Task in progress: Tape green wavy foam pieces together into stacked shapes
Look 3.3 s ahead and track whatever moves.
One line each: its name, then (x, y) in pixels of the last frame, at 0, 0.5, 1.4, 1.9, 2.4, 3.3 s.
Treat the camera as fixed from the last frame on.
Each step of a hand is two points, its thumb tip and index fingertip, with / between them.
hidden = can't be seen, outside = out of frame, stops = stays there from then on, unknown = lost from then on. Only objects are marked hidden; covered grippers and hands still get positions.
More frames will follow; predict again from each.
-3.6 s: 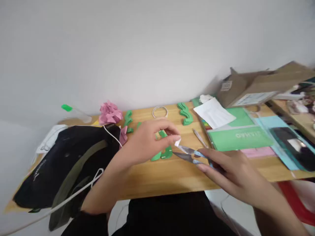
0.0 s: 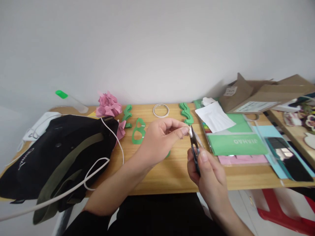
blue-handled thread snips: (195, 150) (195, 149) (196, 148) (196, 149) (195, 149) (191, 156)
small piece of white tape: (190, 132) (190, 131) (191, 134) (191, 136) (192, 137) (182, 144)
left hand: (189, 128)/(190, 133) (190, 129)/(191, 132) (191, 131)/(190, 135) (194, 133)/(188, 138) (197, 134)/(189, 137) (181, 137)/(182, 120)
right hand: (200, 151)/(189, 164) (198, 152)/(191, 167) (199, 152)/(197, 170) (200, 154)/(201, 174) (200, 154)/(203, 174) (191, 163)/(191, 164)

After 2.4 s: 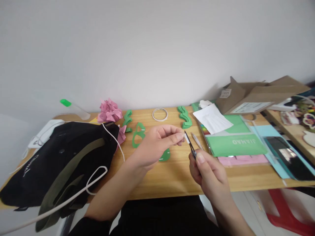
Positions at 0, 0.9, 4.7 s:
blue-handled thread snips: (192, 149) (188, 157) hidden
small piece of white tape: (186, 138) (179, 146) hidden
left hand: (191, 135)/(184, 139) (177, 138)/(178, 122) (164, 143)/(160, 139)
right hand: (196, 154)/(200, 174) (188, 163)/(189, 164) (184, 137)/(186, 128)

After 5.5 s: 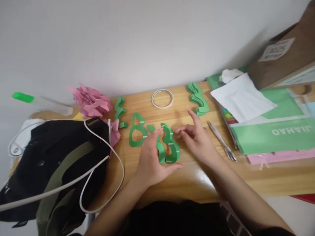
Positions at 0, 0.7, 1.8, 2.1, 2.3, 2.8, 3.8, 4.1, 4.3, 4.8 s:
small piece of white tape: (188, 107) hidden (178, 116) (177, 117) (173, 119) (170, 120) (173, 118) stops
green wavy figure-eight cutout: (170, 144) (164, 141) (164, 145) (163, 141) (156, 140) (155, 142) (157, 141) stops
left hand: (177, 161)/(160, 131) (153, 144)/(140, 126) (157, 151)/(143, 133) (160, 152)/(144, 134) (167, 154)/(139, 131) (169, 156)/(136, 131) (154, 148)/(136, 129) (155, 148)/(137, 130) (155, 148)/(137, 130) (156, 148)/(134, 130)
right hand: (181, 133)/(186, 110) (177, 133)/(185, 111) (173, 145)/(177, 116) (172, 150)/(176, 117) (168, 158)/(173, 118) (167, 160)/(171, 118) (170, 157)/(173, 118) (170, 155)/(175, 117) (170, 156)/(176, 116) (170, 160)/(176, 117)

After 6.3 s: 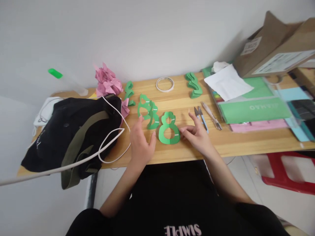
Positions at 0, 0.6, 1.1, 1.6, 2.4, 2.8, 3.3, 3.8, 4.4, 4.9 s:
green wavy figure-eight cutout: (169, 129) (175, 124) (170, 120) (172, 118) (169, 120) (170, 118) (171, 117) (172, 119) stops
left hand: (154, 133)/(143, 116) (158, 130)/(153, 108) (167, 119)/(151, 106) (167, 120)/(155, 107) (166, 131)/(153, 113) (167, 134)/(150, 111) (161, 131)/(150, 108) (169, 134)/(164, 112) (163, 140)/(154, 119) (164, 145)/(156, 125)
right hand: (179, 128)/(187, 112) (177, 122)/(190, 106) (177, 110)/(185, 98) (182, 112)/(181, 105) (177, 119)/(189, 103) (185, 115)/(195, 103) (185, 116)/(192, 103) (183, 117)/(188, 105) stops

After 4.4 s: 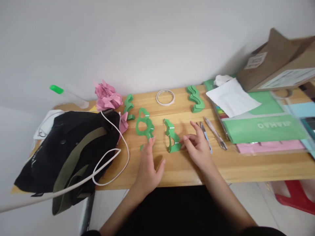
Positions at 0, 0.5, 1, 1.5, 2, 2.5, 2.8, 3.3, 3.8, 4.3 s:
green wavy figure-eight cutout: (149, 132) (149, 132) (153, 139) (155, 140) (152, 140) stops
left hand: (162, 160)/(152, 140) (163, 166)/(154, 145) (156, 147)/(151, 124) (167, 146)/(161, 123) (161, 147)/(149, 124) (151, 138)/(141, 119) (152, 138)/(142, 119) (152, 138)/(143, 120) (152, 138)/(144, 120) (149, 138)/(143, 120)
right hand: (183, 137)/(188, 123) (183, 137)/(187, 123) (192, 135)/(191, 128) (183, 124)/(184, 114) (179, 126)/(181, 115) (179, 127)/(180, 116) (173, 132)/(175, 117) (168, 145)/(169, 116) (169, 140)/(173, 115) (172, 142)/(172, 117)

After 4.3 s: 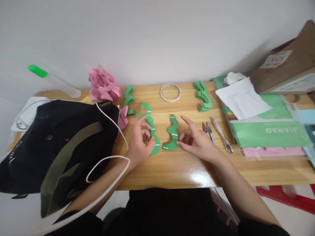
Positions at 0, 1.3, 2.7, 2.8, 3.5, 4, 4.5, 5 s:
green wavy figure-eight cutout: (153, 136) (157, 137) (164, 136) (165, 136) (166, 137) (165, 137) (162, 134) (165, 137)
left hand: (152, 138)/(148, 118) (150, 137)/(145, 119) (155, 137)/(151, 120) (155, 137)/(152, 120) (158, 139)/(154, 120) (157, 138)/(155, 120) (158, 139)/(157, 119) (159, 141)/(161, 121)

